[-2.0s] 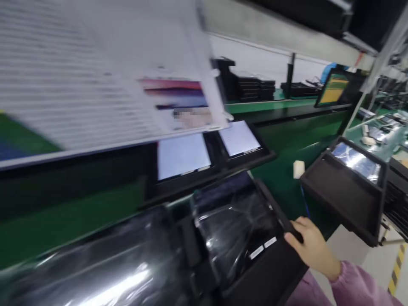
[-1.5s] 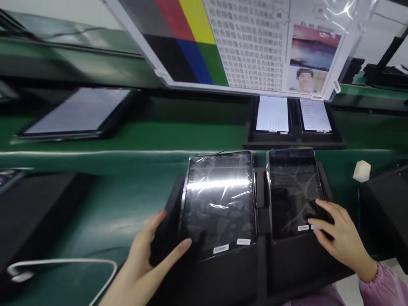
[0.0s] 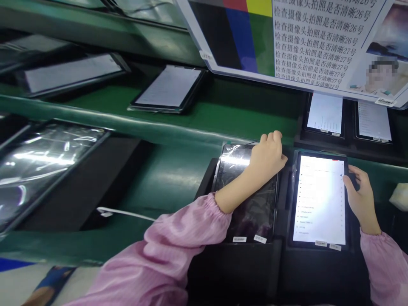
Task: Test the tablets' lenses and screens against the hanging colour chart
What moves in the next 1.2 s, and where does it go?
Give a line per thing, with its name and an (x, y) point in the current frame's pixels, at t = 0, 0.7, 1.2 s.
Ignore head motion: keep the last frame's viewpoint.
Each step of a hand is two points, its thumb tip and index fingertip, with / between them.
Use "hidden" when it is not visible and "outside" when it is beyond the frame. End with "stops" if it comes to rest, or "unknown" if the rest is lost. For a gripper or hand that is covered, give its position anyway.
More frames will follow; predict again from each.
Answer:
left hand: (277, 153)/(279, 140) (228, 227)/(209, 197) (239, 233)/(215, 200)
right hand: (345, 176)/(347, 168) (323, 239)/(343, 198) (325, 238)/(346, 195)

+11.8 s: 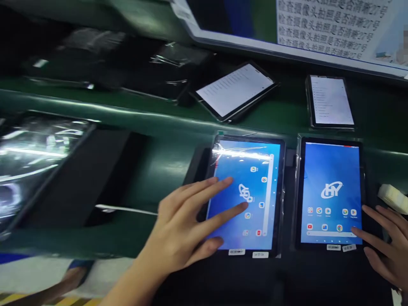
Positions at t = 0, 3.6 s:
tablet showing a white menu: (236, 91) (303, 88)
left hand: (220, 242)/(244, 208) (290, 71)/(291, 79)

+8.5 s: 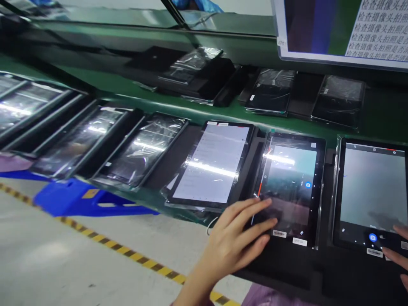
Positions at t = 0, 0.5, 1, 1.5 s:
left hand: (259, 230)/(274, 222) (283, 121)/(284, 129) (260, 112)/(267, 113) (259, 115)/(269, 120)

